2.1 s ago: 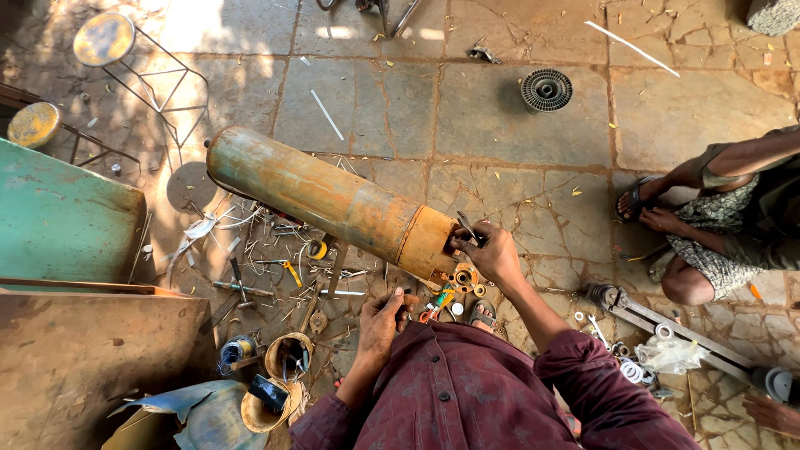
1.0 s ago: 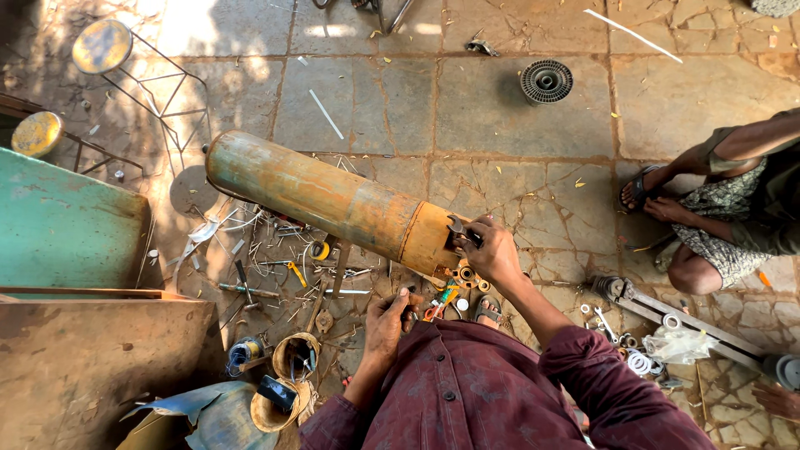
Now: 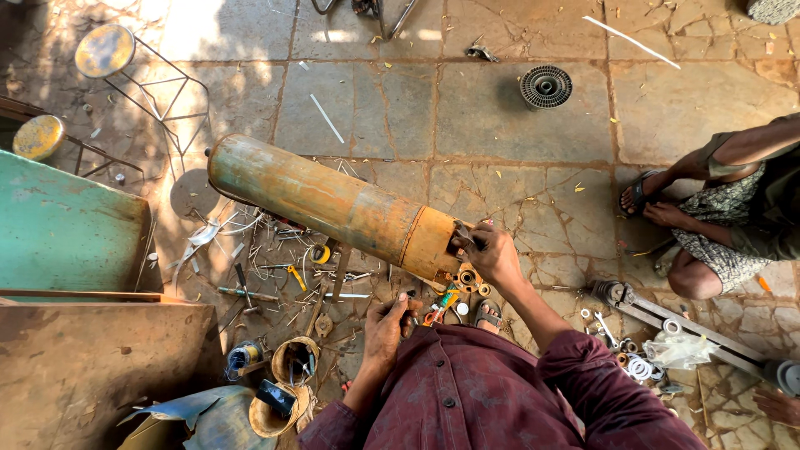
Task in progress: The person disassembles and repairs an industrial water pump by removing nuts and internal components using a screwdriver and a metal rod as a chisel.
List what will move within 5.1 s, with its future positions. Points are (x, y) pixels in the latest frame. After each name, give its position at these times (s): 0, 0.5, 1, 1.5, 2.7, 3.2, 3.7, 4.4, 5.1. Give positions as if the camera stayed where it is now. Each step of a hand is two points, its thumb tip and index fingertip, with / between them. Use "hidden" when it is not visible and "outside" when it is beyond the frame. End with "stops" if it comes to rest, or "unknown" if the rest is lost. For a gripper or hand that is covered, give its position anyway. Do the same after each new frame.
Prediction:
steel open-ended wrench: (468, 236) (525, 232) (504, 263) (467, 281) (492, 271) (466, 298) (471, 303) (489, 226) (447, 303)
left hand: (402, 295)/(418, 306) (459, 243)/(436, 236) (457, 264)/(434, 233) (449, 258)/(436, 231) (462, 277)/(441, 246) (454, 266)/(440, 239) (461, 267)/(445, 240) (462, 271)/(446, 244) (456, 261)/(442, 236)
right hand: (462, 246)/(457, 240) (524, 207)/(508, 217) (497, 252)/(490, 258) (473, 264)/(464, 263) (484, 259)/(482, 267) (468, 298)/(467, 281) (482, 289)/(477, 288) (513, 205)/(497, 230) (454, 305)/(454, 292)

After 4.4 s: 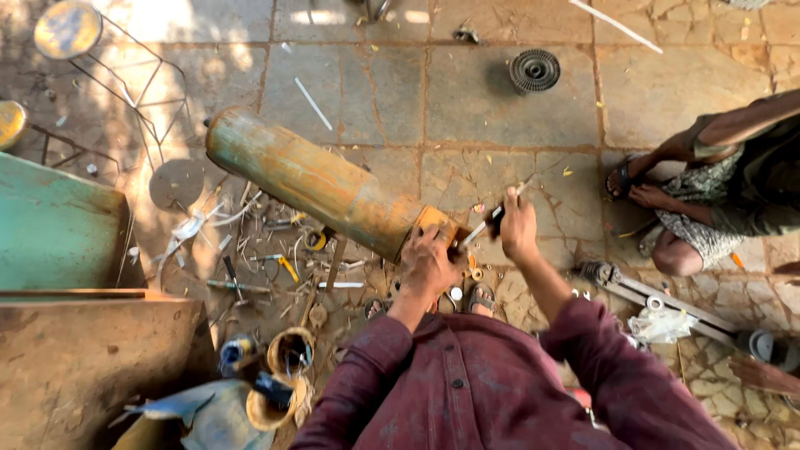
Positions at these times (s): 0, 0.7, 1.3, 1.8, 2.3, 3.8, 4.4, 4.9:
rusty cylindrical pump body: (331, 189) (339, 197) (337, 196) (339, 194) (338, 201) (342, 203) (337, 195) (338, 190)
steel open-ended wrench: (492, 219) (454, 295) (487, 230) (478, 266) (469, 290) (472, 288) (489, 198) (483, 248)
left hand: (467, 263)/(451, 236) (461, 254)/(447, 229) (460, 256)/(447, 229) (460, 248)/(449, 225) (461, 253)/(450, 226) (463, 252)/(451, 227) (470, 240)/(455, 213) (425, 179)/(428, 187)
right hand: (517, 199)/(501, 224) (462, 297)/(460, 284) (505, 207)/(490, 219) (475, 252)/(475, 254) (462, 284)/(467, 275) (488, 287)/(475, 288) (518, 126)/(511, 140) (520, 254)/(508, 277)

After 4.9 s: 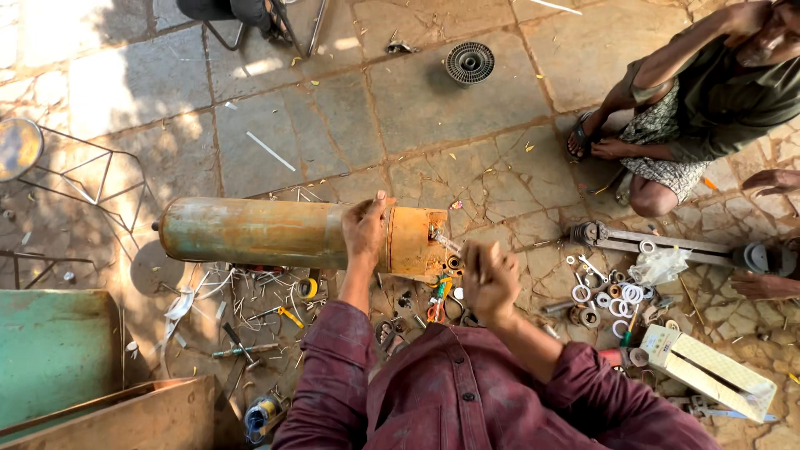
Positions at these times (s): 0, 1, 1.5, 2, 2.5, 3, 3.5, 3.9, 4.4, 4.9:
rusty cylindrical pump body: (304, 234) (289, 224) (292, 228) (303, 235) (306, 234) (301, 236) (281, 216) (290, 233) (302, 243) (303, 242)
steel open-ended wrench: (459, 251) (443, 217) (473, 196) (493, 232) (448, 242) (444, 237) (440, 195) (454, 190) (485, 246) (450, 253)
left hand: (385, 195)/(391, 200) (418, 199)/(408, 213) (421, 214)/(408, 220) (418, 204)/(407, 216) (416, 202)/(404, 215) (416, 202)/(405, 215) (421, 201)/(412, 216) (429, 217)/(411, 223) (416, 211)/(401, 220) (417, 209)/(402, 220)
right hand: (494, 247)/(491, 271) (479, 233)/(485, 224) (489, 116)/(480, 145) (555, 193)/(528, 223) (466, 285)/(480, 302) (454, 246)/(471, 271) (470, 231)/(488, 217) (483, 88)/(468, 119) (533, 193)/(518, 228) (466, 273)/(480, 303)

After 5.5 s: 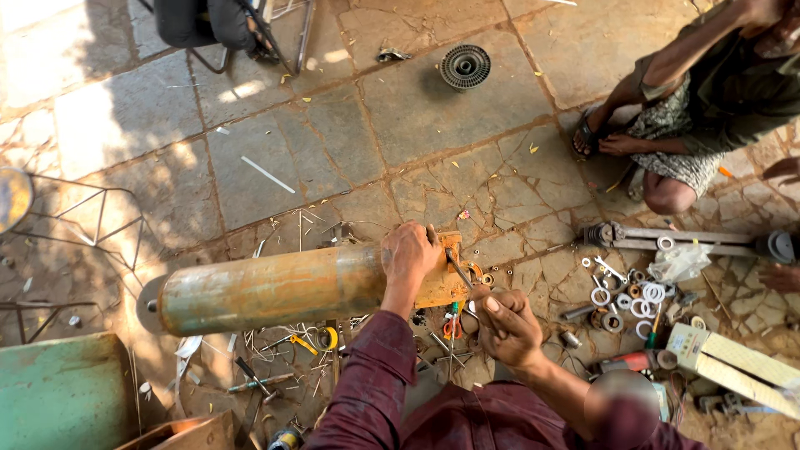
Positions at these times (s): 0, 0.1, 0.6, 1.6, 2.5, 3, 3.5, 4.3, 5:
rusty cylindrical pump body: (310, 285) (307, 282) (283, 262) (326, 291) (325, 298) (323, 302) (331, 317) stops
steel open-ended wrench: (464, 275) (465, 277) (467, 258) (481, 242) (475, 281) (510, 269) hidden hidden hidden
handful of rusty nuts: hidden hidden hidden hidden hidden hidden (446, 386) (449, 370) (444, 384)
left hand: (430, 228)/(418, 245) (432, 227)/(422, 241) (446, 230)/(437, 246) (501, 297)/(492, 291) (456, 307)/(470, 296) (453, 336)/(468, 323) (427, 384)/(437, 358) (434, 359)/(450, 343) (426, 373)/(441, 355)
right hand: (495, 297)/(512, 328) (508, 289)/(518, 328) (526, 253)/(538, 235) (476, 137)/(483, 158) (473, 346)/(465, 269) (470, 301)/(449, 282) (496, 355)/(491, 347) (477, 309)/(476, 298) (475, 306)/(473, 293)

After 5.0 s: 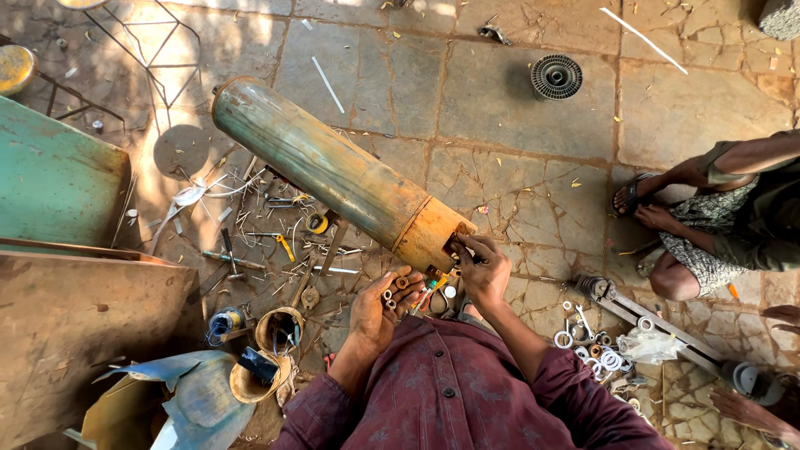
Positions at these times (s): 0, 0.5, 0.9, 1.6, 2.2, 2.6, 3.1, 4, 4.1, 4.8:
handful of rusty nuts: (395, 292) (395, 287) (410, 280) (413, 283) (405, 281) (405, 283) (406, 288) (401, 289) (406, 287) (397, 296)
left hand: (386, 273)/(405, 269) (369, 266)/(407, 260) (377, 257)/(422, 252) (382, 266)/(417, 264) (376, 263)/(410, 261) (377, 264)/(410, 262) (379, 264)/(411, 265) (377, 268)/(408, 268) (378, 268)/(409, 268) (372, 275)/(403, 275)
right hand: (456, 246)/(461, 234) (452, 253)/(457, 241) (414, 299)/(412, 286) (453, 249)/(457, 235) (454, 243)/(458, 231) (456, 246)/(459, 233) (454, 243)/(459, 235) (458, 245)/(460, 234) (459, 246)/(460, 234) (451, 249)/(455, 240)

